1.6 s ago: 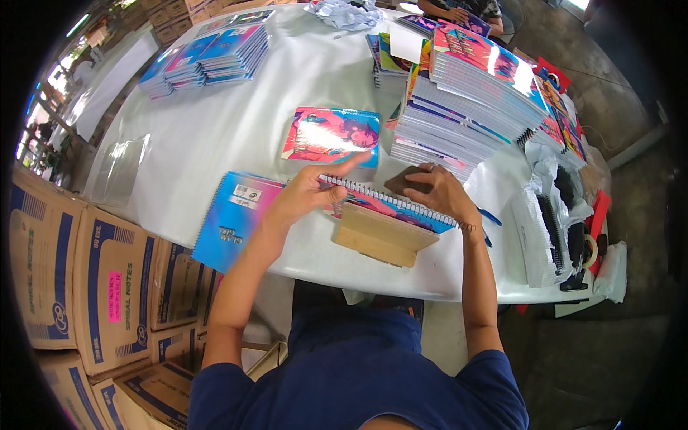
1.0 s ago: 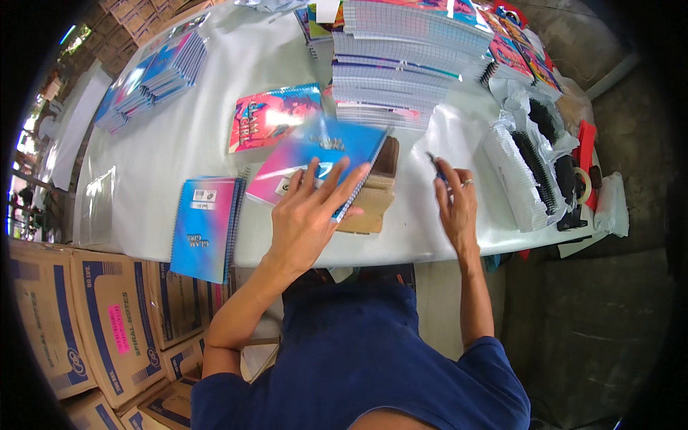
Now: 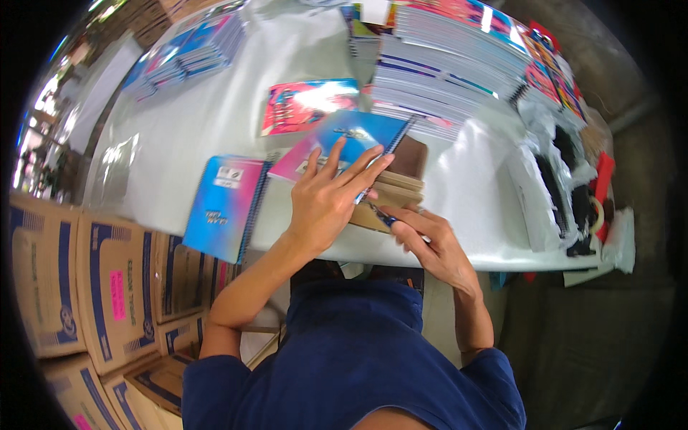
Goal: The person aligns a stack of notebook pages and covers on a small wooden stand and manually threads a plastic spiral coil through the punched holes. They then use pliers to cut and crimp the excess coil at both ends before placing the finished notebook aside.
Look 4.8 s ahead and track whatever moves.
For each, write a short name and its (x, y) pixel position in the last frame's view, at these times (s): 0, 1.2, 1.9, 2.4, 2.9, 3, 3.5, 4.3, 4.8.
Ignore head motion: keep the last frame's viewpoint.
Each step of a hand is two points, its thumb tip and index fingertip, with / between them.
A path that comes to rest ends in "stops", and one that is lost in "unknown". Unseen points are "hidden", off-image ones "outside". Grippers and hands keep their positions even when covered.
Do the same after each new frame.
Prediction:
pink and blue Glam Girl notebook: (342, 153) (224, 203) stops
pink and blue Glam Girl notebook: (307, 104) (306, 108) (399, 167) (378, 179) (376, 177) (376, 177) (376, 177) (371, 179) (370, 181)
blue-handled pliers: (391, 221) (475, 176) stops
black spiral coil: hidden hidden hidden hidden hidden hidden hidden (479, 186) (466, 203)
left hand: (354, 180)/(381, 148) (318, 150)/(320, 125) (334, 137)/(356, 126) (338, 180)/(319, 136) (275, 155)/(250, 125) (272, 152)/(246, 122) (326, 140)/(308, 87) (432, 196)/(445, 160) (431, 200)/(449, 167)
right hand: (395, 230)/(385, 215) (350, 122)/(350, 136) (452, 198)/(456, 186) (431, 217)/(423, 201) (528, 160)/(534, 160) (531, 158)/(536, 158) (541, 155)/(543, 153) (473, 182)/(469, 170) (458, 206)/(457, 188)

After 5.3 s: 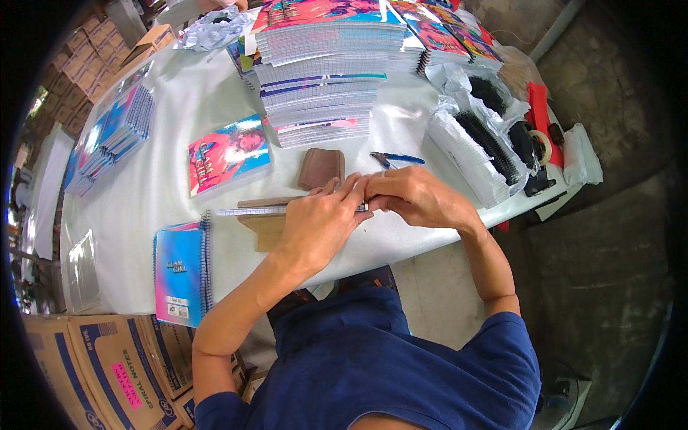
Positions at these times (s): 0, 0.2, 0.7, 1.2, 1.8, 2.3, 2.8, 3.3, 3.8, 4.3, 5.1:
pink and blue Glam Girl notebook: (288, 210) (286, 206) (283, 207) (286, 208) (285, 207) (289, 207) (288, 209) (288, 204) (285, 200) (288, 201) (250, 197)
brown rubbing pad: (321, 169) (321, 169) (321, 166) (345, 182) (350, 169) (334, 167) (303, 180) (289, 181) (265, 183) (256, 179) (317, 174)
black spiral coil: (376, 205) (372, 200) (392, 203) (370, 193) (360, 191) (339, 192) (303, 205) (295, 199) (272, 199) (254, 200) (203, 205)
left hand: (361, 215)/(367, 178) (352, 210)/(357, 174) (366, 225)/(375, 170) (342, 211)/(322, 132) (331, 213)/(312, 137) (310, 211)/(284, 138) (297, 210)/(268, 141) (276, 211)/(247, 150) (259, 205)/(210, 156) (253, 202)/(203, 161) (245, 248)/(241, 181)
right hand: (376, 213)/(372, 199) (373, 210)/(375, 195) (340, 178)/(334, 167) (369, 188)/(344, 179) (383, 168)/(349, 168) (338, 174)/(315, 176) (320, 173)/(295, 182) (295, 181)/(285, 177) (282, 173)/(273, 176) (265, 180)/(257, 176) (392, 168)/(391, 146)

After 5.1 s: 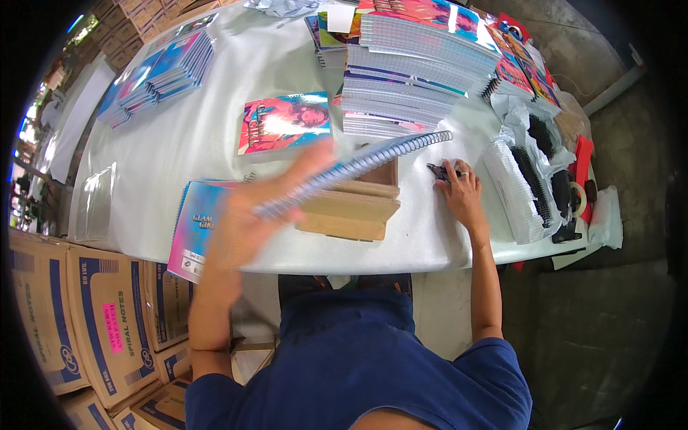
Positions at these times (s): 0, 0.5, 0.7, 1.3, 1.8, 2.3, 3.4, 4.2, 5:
pink and blue Glam Girl notebook: (349, 172) (353, 183) (355, 181) (196, 199) (185, 248) (198, 236) (207, 229) stops
pink and blue Glam Girl notebook: (285, 121) (285, 121) (285, 121) (285, 121) (285, 121) (285, 121) (297, 123) (350, 187) (350, 187)
blue-handled pliers: (447, 173) (400, 252) (400, 251) (441, 167) (451, 174) stops
black spiral coil: (353, 167) (400, 197) (402, 196) (277, 219) (179, 242) (168, 232) (176, 226) stops
black spiral coil: hidden hidden hidden hidden hidden hidden hidden (517, 149) (464, 179)
left hand: (315, 222)/(321, 153) (369, 224)/(398, 193) (368, 222)/(400, 193) (192, 240)/(187, 207) (130, 252)/(127, 201) (204, 251)/(216, 232) (249, 128)/(239, 108) (271, 185)/(246, 141) (405, 204)/(412, 148)
right hand: (439, 180)/(445, 159) (399, 260)/(398, 232) (393, 262)/(391, 235) (440, 173)/(440, 158) (251, 242)/(238, 172) (240, 281)/(228, 262) (368, 142)/(375, 134) (506, 149)/(506, 144) (457, 173)/(453, 160)

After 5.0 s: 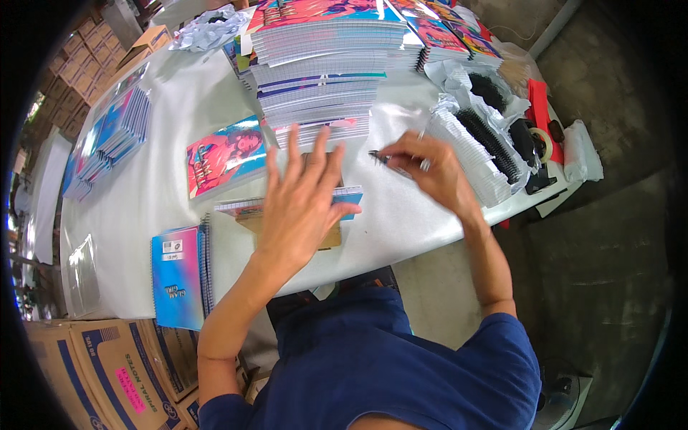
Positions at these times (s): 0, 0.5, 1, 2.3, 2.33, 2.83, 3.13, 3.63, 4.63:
brown rubbing pad: (319, 169) (319, 169) (319, 169) (337, 181) (335, 178) (329, 177) (345, 167) (317, 173) (276, 171)
black spiral coil: (406, 162) (387, 190) (374, 201) (375, 192) (380, 188) (361, 185) (351, 190) (348, 188) (304, 187)
left hand: (348, 206)/(338, 148) (351, 205)/(352, 165) (361, 213)/(366, 172) (333, 209)/(320, 133) (332, 210)/(318, 134) (318, 209)/(299, 137) (307, 209)/(287, 138) (295, 208)/(271, 138) (255, 202)/(202, 158)
right hand: (398, 158)/(389, 146) (373, 196)/(366, 188) (375, 206)/(372, 196) (365, 183)/(347, 179) (351, 185)/(341, 181) (353, 172)/(337, 178) (380, 158)/(330, 162) (323, 173)/(302, 174) (283, 170)/(276, 169)

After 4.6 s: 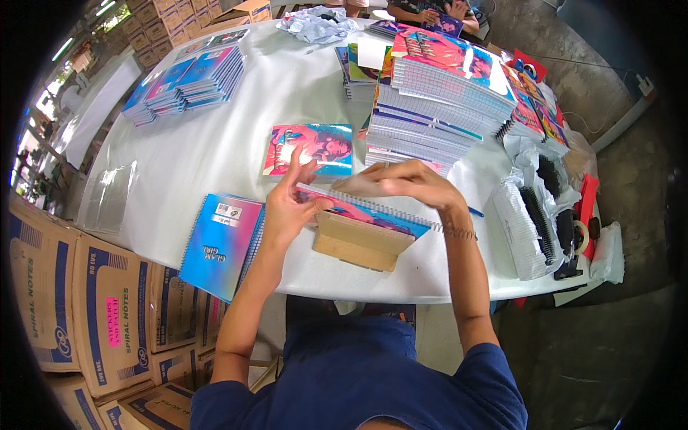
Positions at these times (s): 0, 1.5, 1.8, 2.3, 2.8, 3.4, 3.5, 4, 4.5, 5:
pink and blue Glam Girl notebook: (363, 212) (368, 214) (363, 199) (348, 201) (341, 202) (227, 248) (224, 243) stops
pink and blue Glam Girl notebook: (310, 148) (310, 148) (310, 148) (310, 148) (310, 148) (310, 148) (310, 148) (308, 155) (306, 152) (376, 188)
blue-handled pliers: (473, 212) (473, 212) (473, 212) (436, 244) (383, 272) (446, 212) (454, 212) stops
brown rubbing pad: (362, 186) (343, 186) (394, 186) (391, 199) stops
black spiral coil: (389, 211) (371, 212) (364, 190) (406, 220) (393, 224) (250, 260) stops
left hand: (334, 206)/(297, 145) (329, 202)/(299, 156) (327, 171)/(336, 161) (371, 252)/(375, 214) (362, 246)/(371, 214) (242, 309)/(245, 266) (266, 262)/(266, 211) (320, 185)/(324, 162) (317, 181)/(320, 161) (314, 173)/(325, 133)
right hand: (379, 190)/(365, 184) (345, 193)/(340, 182) (402, 216)/(398, 186) (425, 250)/(423, 227) (388, 282)/(376, 267) (453, 199)/(450, 187) (442, 184)/(438, 174) (362, 177)/(362, 183) (332, 163)/(329, 167) (426, 223)/(429, 208)

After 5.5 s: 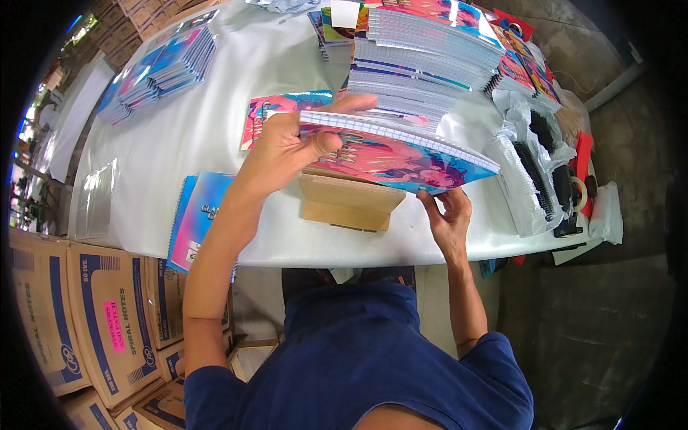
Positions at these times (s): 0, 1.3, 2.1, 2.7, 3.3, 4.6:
pink and blue Glam Girl notebook: (396, 156) (363, 178) (363, 178) (363, 178) (348, 178) (343, 182)
black spiral coil: hidden hidden hidden hidden (447, 188) (452, 214)
left hand: (345, 142)/(358, 119) (257, 153)/(222, 121) (404, 179)/(414, 131) (407, 180)/(417, 130) (411, 193)/(423, 157) (410, 216)/(425, 185)
right hand: (419, 193)/(425, 176) (517, 146)/(521, 147) (508, 150)/(510, 147) (523, 130)/(520, 123) (437, 191)/(434, 180) (425, 187)/(425, 186)

